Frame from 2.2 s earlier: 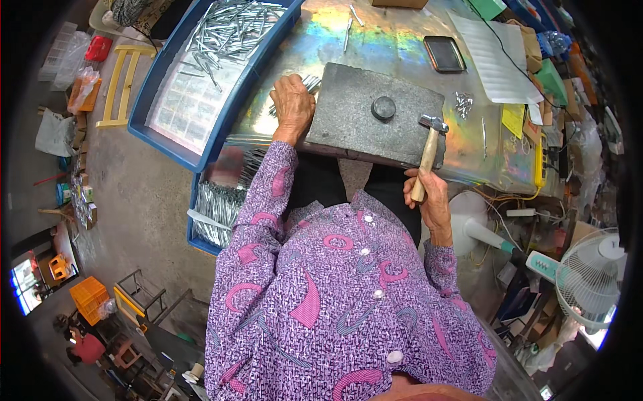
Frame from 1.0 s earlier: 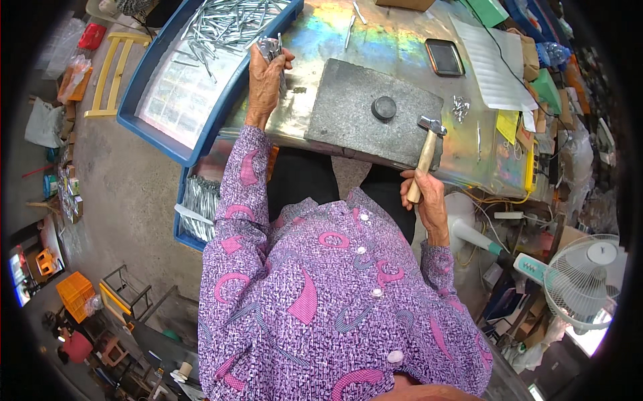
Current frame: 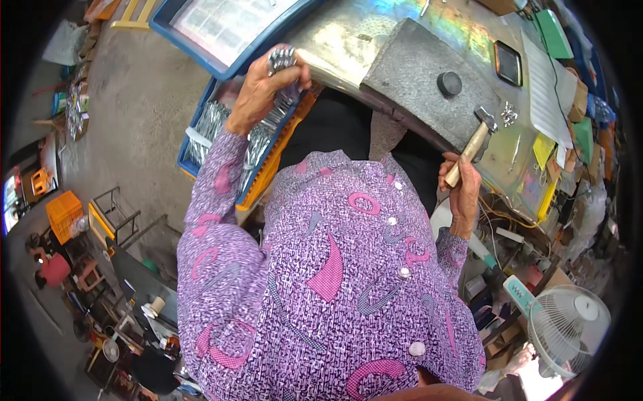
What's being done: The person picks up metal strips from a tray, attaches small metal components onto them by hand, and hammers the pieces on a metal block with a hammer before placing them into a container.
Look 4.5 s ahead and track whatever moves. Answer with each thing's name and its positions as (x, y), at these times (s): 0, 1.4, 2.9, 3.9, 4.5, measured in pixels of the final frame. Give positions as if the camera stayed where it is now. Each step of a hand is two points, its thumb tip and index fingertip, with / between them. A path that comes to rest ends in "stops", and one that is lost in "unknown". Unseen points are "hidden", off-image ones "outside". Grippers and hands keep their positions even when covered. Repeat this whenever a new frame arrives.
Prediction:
bundle of metal strips: (283, 65) (274, 99) (282, 93) (273, 99) (273, 99)
left hand: (298, 68)/(302, 61) (269, 106)/(272, 94) (270, 94)/(265, 85) (275, 12)/(274, 13) (271, 34)/(267, 18)
right hand: (466, 156)/(447, 156) (467, 161)/(448, 159) (468, 160)/(449, 160) (475, 162)/(455, 167) (478, 161)/(456, 168)

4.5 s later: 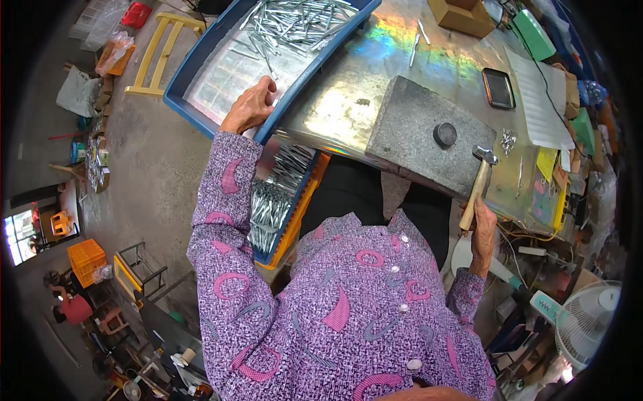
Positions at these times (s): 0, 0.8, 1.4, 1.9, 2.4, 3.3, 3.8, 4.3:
long thin metal strip: hidden hidden hidden hidden (272, 84) (274, 52) (361, 102) (380, 118)
left hand: (278, 106)/(273, 91) (269, 110)/(264, 71) (268, 114)/(270, 72) (268, 107)/(267, 67) (260, 94)/(258, 80) (275, 69)/(282, 57) (374, 116)/(377, 106) (399, 139)/(398, 130)

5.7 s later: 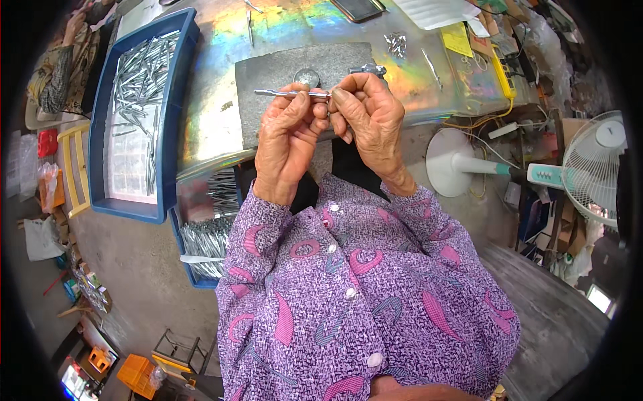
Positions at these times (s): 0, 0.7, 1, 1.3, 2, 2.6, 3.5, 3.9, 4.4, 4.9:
wooden-handled hammer: (376, 82) (376, 82) (376, 82) (376, 82) (376, 82) (376, 82) (383, 104) (374, 58) (364, 37) (383, 10)
long thin metal strip: (292, 93) (289, 98) (271, 94) (267, 93) (270, 61) (276, 56) (298, 60) (301, 64) stops
small metal component: (331, 94) (329, 97) (318, 98) (308, 99) (301, 80) hidden hidden hidden hidden hidden
left hand: (295, 95)/(303, 88) (299, 100)/(302, 90) (303, 99)/(301, 88) (300, 97)/(298, 91) (289, 66)/(290, 64) (291, 62)/(292, 61) (299, 71)/(299, 66) (306, 67)/(303, 67) (306, 66)/(306, 65) (302, 70)/(303, 66)
right hand: (338, 93)/(336, 92) (333, 100)/(337, 97) (324, 99)/(326, 101) (318, 96)/(316, 102) (313, 89)/(316, 71) (308, 98)/(319, 74) (385, 118)/(383, 114) (383, 85)/(383, 70) (379, 67)/(389, 43) (395, 52)/(410, 30)

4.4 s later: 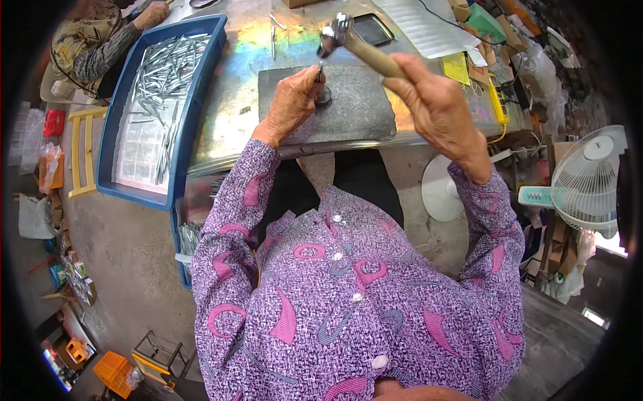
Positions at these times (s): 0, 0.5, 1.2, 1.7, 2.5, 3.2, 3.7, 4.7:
wooden-handled hammer: (376, 59) (392, 40) (377, 102) (367, 114) (366, 121) stops
long thin metal strip: (320, 75) (318, 80) (321, 86) (322, 84) (225, 118) (229, 124) stops
left hand: (321, 82)/(321, 81) (317, 85)/(318, 82) (319, 91)/(320, 86) (317, 91)/(318, 84) (236, 133)/(234, 126) (229, 129)/(224, 122) (238, 103)/(240, 94) (180, 129)/(178, 124)
right hand: (385, 84)/(394, 66) (398, 72)/(410, 56) (383, 122)/(384, 130) (366, 134)/(383, 136) (369, 135)/(387, 137) (374, 136)/(389, 139) (384, 123)/(391, 126) (389, 108)/(392, 108)

